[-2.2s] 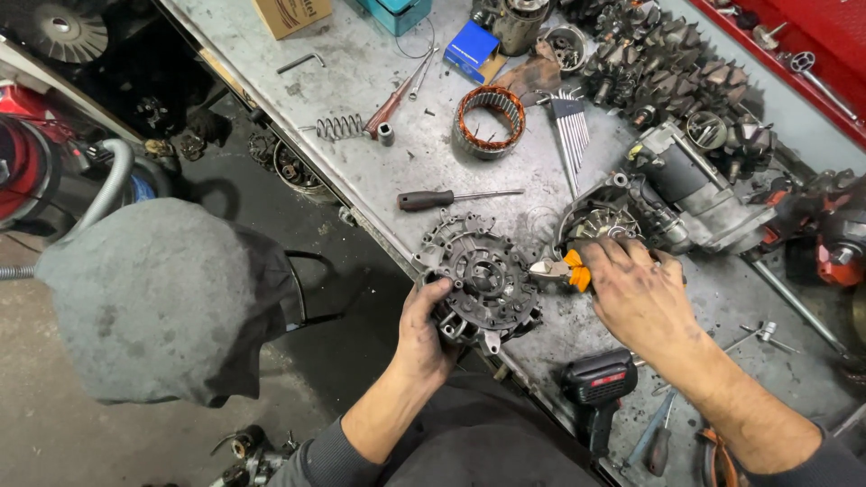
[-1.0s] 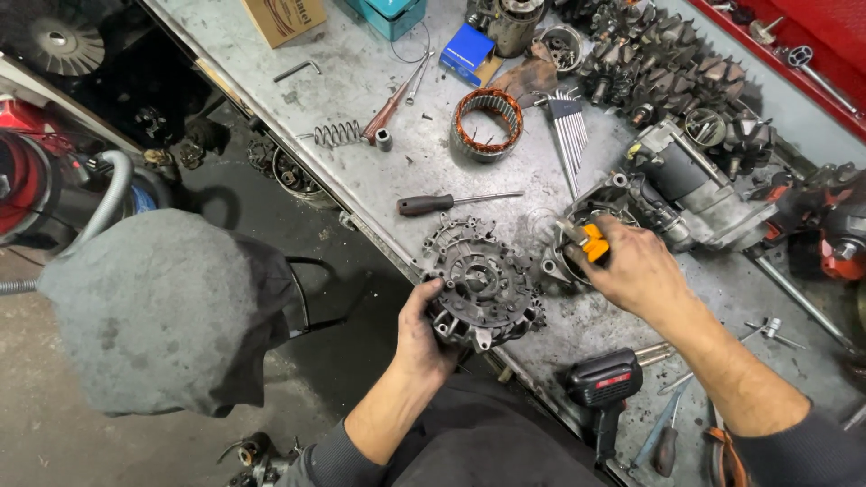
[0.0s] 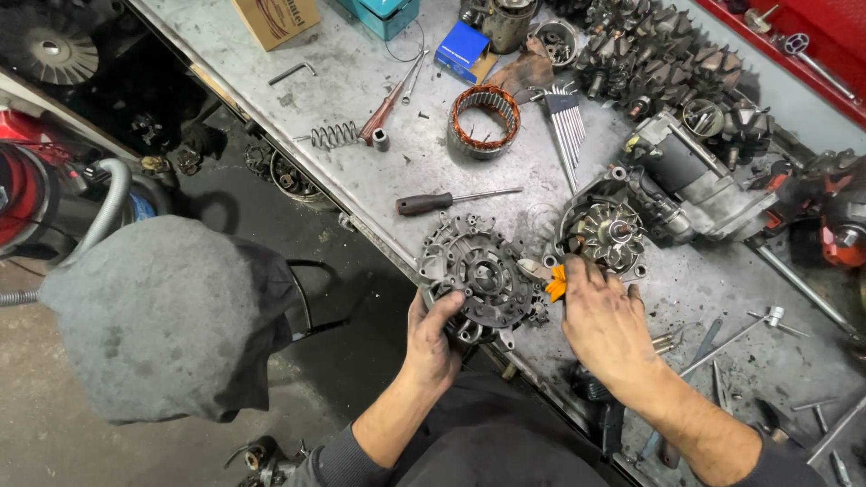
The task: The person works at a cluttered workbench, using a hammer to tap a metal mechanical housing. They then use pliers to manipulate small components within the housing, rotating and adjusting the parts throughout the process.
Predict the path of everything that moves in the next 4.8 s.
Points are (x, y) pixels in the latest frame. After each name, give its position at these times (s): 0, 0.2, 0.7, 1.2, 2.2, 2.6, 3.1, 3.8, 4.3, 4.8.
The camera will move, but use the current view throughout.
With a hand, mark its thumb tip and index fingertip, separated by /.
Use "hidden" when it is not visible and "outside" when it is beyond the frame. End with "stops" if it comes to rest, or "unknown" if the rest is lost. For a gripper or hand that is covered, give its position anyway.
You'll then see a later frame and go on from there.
round metal alternator housing: (483, 283) (488, 282) (487, 283) (469, 273) (473, 279) (474, 278) (484, 282) (485, 296) (498, 300) (503, 301)
orange-handled cutting pliers: (558, 281) (557, 283) (578, 276) (546, 303) (547, 328) (545, 322) (552, 330) (545, 351) (557, 361) (562, 358)
left hand: (457, 296)/(459, 270) (464, 299)/(462, 274) (466, 296)/(463, 271) (472, 301)/(460, 275) (489, 320)/(479, 294) (487, 308)/(478, 288) (492, 310)/(484, 287) (501, 334)/(481, 293) (512, 340)/(492, 300) (517, 342)/(502, 300)
right hand: (582, 300)/(577, 265) (579, 310)/(577, 266) (592, 302)/(594, 265) (547, 322)/(558, 276) (564, 353)/(531, 309) (552, 349)/(547, 298) (561, 347)/(561, 295) (545, 374)/(537, 330) (557, 387)/(539, 346) (567, 380)/(551, 334)

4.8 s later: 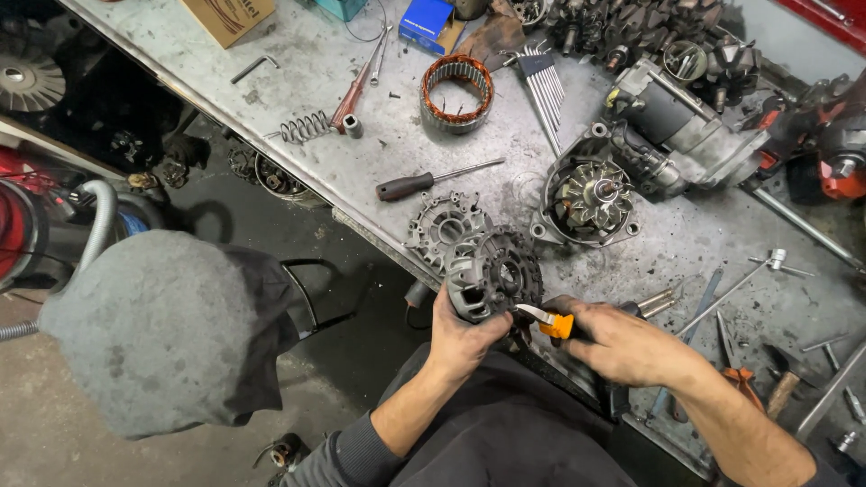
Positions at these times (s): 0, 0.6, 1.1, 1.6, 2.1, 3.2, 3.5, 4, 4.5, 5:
round metal alternator housing: (491, 276) (490, 273) (495, 275) (501, 277) (495, 275) (490, 284) (483, 302) (495, 336) outside outside
orange-handled cutting pliers: (558, 326) (555, 323) (560, 325) (563, 330) (579, 309) (602, 282) (632, 276) (630, 251) stops
left hand: (509, 316)/(490, 275) (508, 312)/(488, 271) (513, 311)/(494, 269) (517, 316)/(500, 272) (509, 308)/(490, 267) (458, 281)/(475, 273) (451, 278)/(473, 276) (451, 321)/(486, 313) (404, 471)/(442, 453) (241, 478)/(281, 460)
right hand: (564, 347)/(546, 303) (570, 345)/(552, 296) (566, 347)/(543, 309) (548, 355)/(557, 312) (551, 331)/(576, 286) (612, 306)/(613, 269) (648, 297)/(651, 272) (592, 300)/(594, 271) outside/(492, 477) outside

